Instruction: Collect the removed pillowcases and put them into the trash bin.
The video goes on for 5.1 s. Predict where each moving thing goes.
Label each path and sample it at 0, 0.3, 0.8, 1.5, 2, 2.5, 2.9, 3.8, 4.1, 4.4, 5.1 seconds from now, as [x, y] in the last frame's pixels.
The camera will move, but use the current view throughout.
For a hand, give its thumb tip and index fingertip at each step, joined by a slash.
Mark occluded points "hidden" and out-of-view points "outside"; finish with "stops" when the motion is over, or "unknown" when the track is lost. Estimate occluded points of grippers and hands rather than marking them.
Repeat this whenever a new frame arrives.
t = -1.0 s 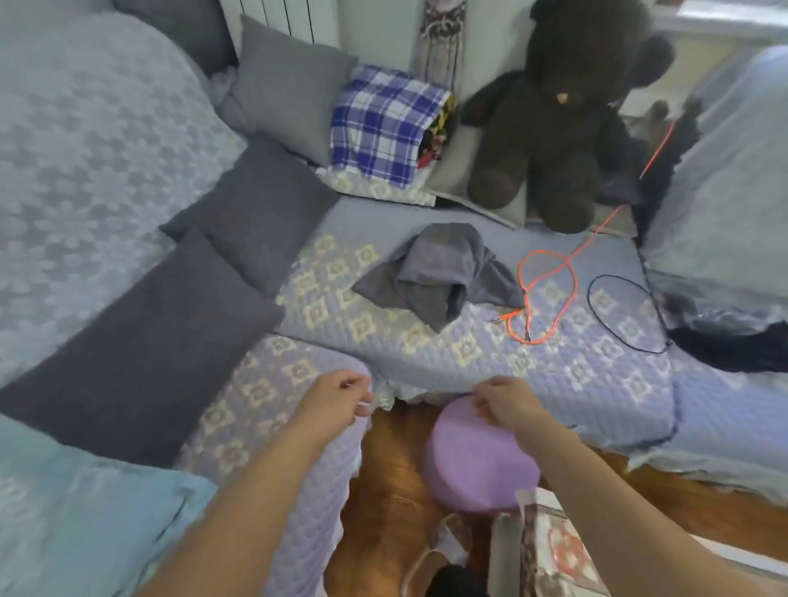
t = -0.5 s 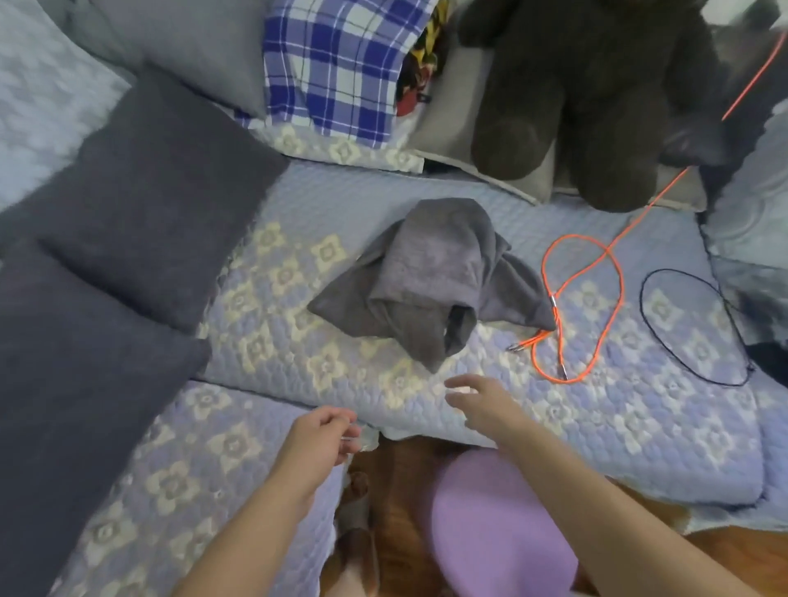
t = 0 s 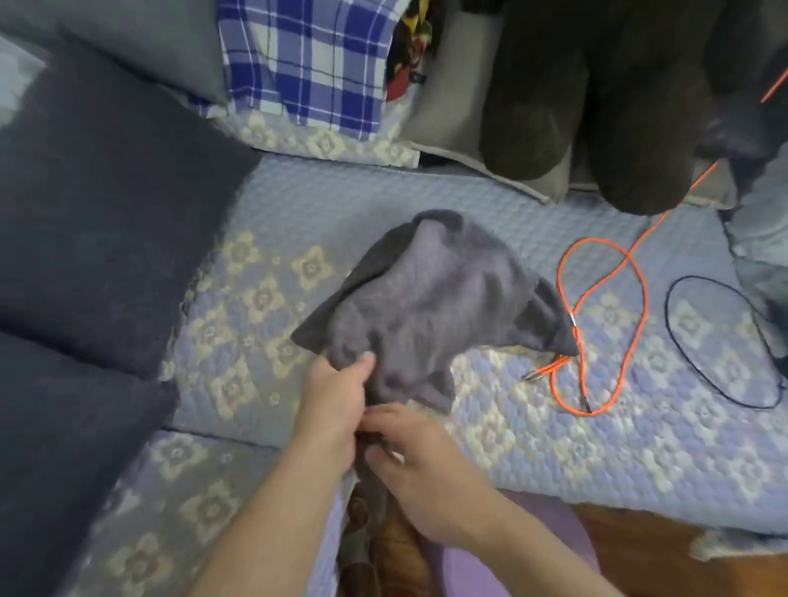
dark gray pillowcase: [412, 308] [181, 344] [186, 400] [180, 385] [187, 383] [170, 396] outside hidden hidden hidden hidden
dark gray pillowcase: [542, 320] [542, 320] [427, 296] [365, 366] [292, 456] [267, 465] hidden hidden hidden hidden hidden
pink checkered pillowcase: hidden [394, 249] [394, 249] [394, 249] [394, 249] [369, 277] hidden hidden hidden hidden hidden
left hand: [368, 344]/[367, 346] [60, 346]/[46, 298] [239, 445]/[259, 424] [246, 393]/[270, 401] [196, 479]/[221, 462] [151, 496]/[184, 473] unknown
right hand: [377, 451]/[344, 439] [459, 375]/[442, 373] [416, 331]/[426, 322] [278, 475]/[257, 438] [418, 380]/[406, 380] [449, 301]/[449, 290] unknown

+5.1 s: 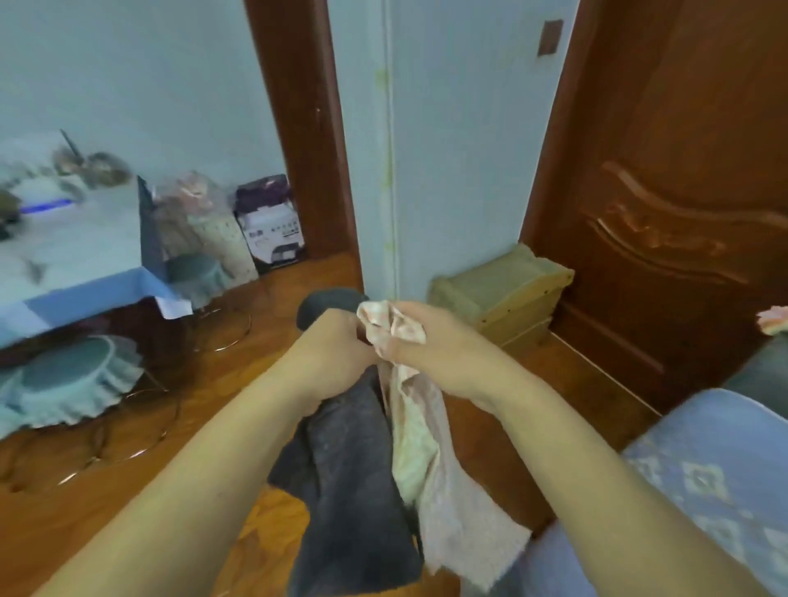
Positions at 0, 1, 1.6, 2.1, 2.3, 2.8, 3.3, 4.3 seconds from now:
dark gray pillowcase: hidden [202, 205] [187, 179] [194, 189] [198, 179] [205, 185] [212, 190] [264, 197]
dark gray pillowcase: [351, 486] [236, 202] [214, 179] [219, 190] [220, 182] [234, 195] [264, 218] [250, 215]
pink checkered pillowcase: [437, 455] [292, 166] [274, 207] [263, 222] [263, 222] [263, 222] [263, 222] hidden
left hand: [388, 352]/[391, 362] [231, 176]/[243, 172] [219, 164]/[230, 161] [226, 176]/[237, 173] [233, 168]/[244, 165] [254, 173]/[265, 168] [220, 176]/[232, 171] [269, 171]/[279, 168]
right hand: [374, 339]/[365, 318] [321, 151]/[313, 147] [307, 203]/[315, 206] [285, 244]/[289, 248] [273, 212]/[277, 210] [249, 177]/[258, 167] [295, 200]/[285, 191] [284, 192]/[283, 185]

